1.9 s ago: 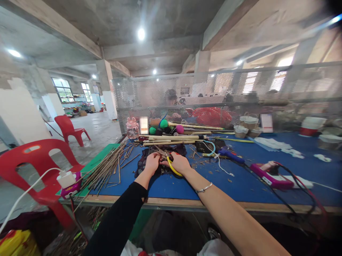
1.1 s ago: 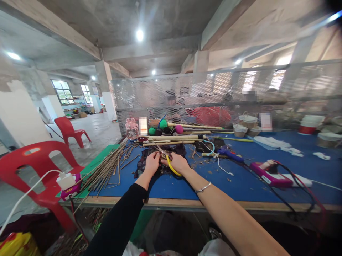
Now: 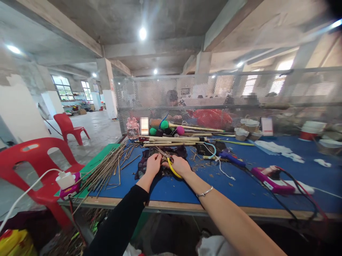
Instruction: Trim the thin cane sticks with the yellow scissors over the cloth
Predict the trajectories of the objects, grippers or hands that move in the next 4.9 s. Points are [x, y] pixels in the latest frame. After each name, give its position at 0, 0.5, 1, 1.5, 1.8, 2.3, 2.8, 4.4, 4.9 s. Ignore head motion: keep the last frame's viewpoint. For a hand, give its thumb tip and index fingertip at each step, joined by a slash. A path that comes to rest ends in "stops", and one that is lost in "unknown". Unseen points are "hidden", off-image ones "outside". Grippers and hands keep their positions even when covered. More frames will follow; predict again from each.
yellow-handled scissors: [169, 163] [172, 151] [169, 158] [170, 158] [169, 158] [170, 158] [174, 155] [170, 160] [172, 158]
short cane stick piece: [161, 157] [161, 147] [160, 152] [161, 154] [161, 153] [161, 153] [161, 150] [160, 153] hidden
left hand: [161, 155]/[163, 158] [162, 146]/[162, 148] [161, 150]/[162, 154] [162, 152]/[165, 154] [161, 150]/[165, 152] [162, 150]/[162, 156] [161, 149]/[162, 152] [161, 153]/[161, 157] [157, 154]/[158, 156]
right hand: [163, 164]/[172, 162] [166, 153]/[171, 153] [164, 164]/[168, 155] [163, 165]/[169, 154] [164, 165]/[171, 157] [165, 162]/[172, 160] [167, 159]/[171, 155] [165, 164]/[172, 163] [167, 160]/[174, 161]

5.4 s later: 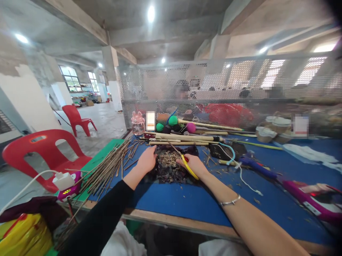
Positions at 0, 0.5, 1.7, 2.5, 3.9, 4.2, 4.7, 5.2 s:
yellow-handled scissors: [183, 159] [181, 161] [179, 163] [179, 163] [183, 158] [200, 148] [199, 149] [195, 152]
thin cane stick: hidden hidden hidden hidden [133, 154] [178, 162] [182, 170] [183, 174]
thin cane stick: hidden hidden [144, 174] [144, 174] [144, 174] [144, 174] [150, 180] hidden
pile of thin cane sticks: [110, 167] hidden [118, 170] [120, 168] [120, 165] stops
right hand: [178, 161]/[184, 164] [176, 164]/[184, 166] [175, 167]/[183, 167] [175, 167]/[183, 167] [177, 159]/[184, 161] [187, 149]/[188, 151] [187, 154]/[189, 153] [185, 157]/[187, 156]

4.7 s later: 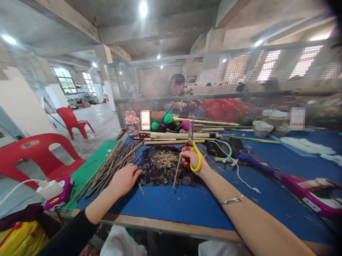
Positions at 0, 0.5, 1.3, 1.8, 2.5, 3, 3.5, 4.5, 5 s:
yellow-handled scissors: [193, 147] [190, 151] [175, 161] [173, 162] [173, 161] [187, 150] [183, 154] [174, 161] [174, 161]
thin cane stick: [177, 171] [177, 175] [166, 178] [170, 179] [169, 176] [171, 156] [172, 163] [168, 177] [168, 176]
left hand: [143, 170]/[140, 175] [128, 165]/[131, 163] [167, 156]/[165, 156] [167, 157]/[166, 157] [164, 154]/[162, 155] [155, 148]/[153, 149] [172, 163]/[173, 166] [169, 158]/[171, 161] [168, 158]/[170, 160]
right hand: [181, 153]/[184, 152] [179, 156]/[182, 156] [169, 167]/[173, 157] [166, 171]/[171, 159] [168, 167]/[172, 163] [177, 156]/[180, 155] unknown

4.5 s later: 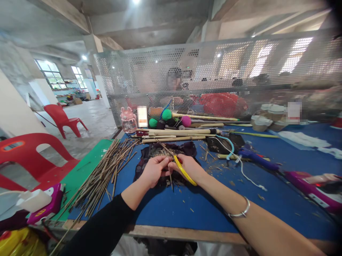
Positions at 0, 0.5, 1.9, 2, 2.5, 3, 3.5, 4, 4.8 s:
thin cane stick: [171, 178] [170, 177] [168, 173] [168, 173] [168, 170] [167, 165] [168, 170] [167, 168] [169, 165]
left hand: [172, 158]/[173, 161] [171, 158]/[172, 160] [170, 157]/[171, 157] [170, 158]/[171, 158] [169, 157]/[169, 160] [168, 157]/[166, 159] [169, 158]/[167, 160] [168, 156]/[166, 159] [172, 160]/[175, 161]

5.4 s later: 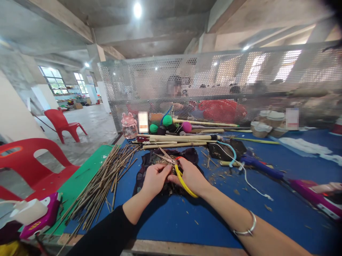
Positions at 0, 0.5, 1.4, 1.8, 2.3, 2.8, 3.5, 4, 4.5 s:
yellow-handled scissors: [177, 169] [177, 169] [176, 169] [180, 165] [181, 163] [181, 164] [180, 164] [180, 165] [181, 162]
pile of thin cane sticks: [102, 184] [102, 184] [102, 184] [102, 184] [102, 184] [109, 180] [105, 185] stops
left hand: [171, 166]/[172, 175] [170, 165]/[172, 172] [170, 164]/[171, 167] [166, 162]/[168, 167] [130, 159]/[128, 161] [119, 149]/[118, 151] [115, 158]/[113, 164] [120, 171]/[114, 177] unknown
right hand: [170, 178]/[176, 167] [169, 175]/[175, 171] [169, 175]/[177, 171] [172, 170]/[178, 165] [174, 167]/[180, 165] [174, 167]/[180, 165] [173, 169]/[180, 166] [173, 169]/[179, 166] [174, 166]/[181, 165]

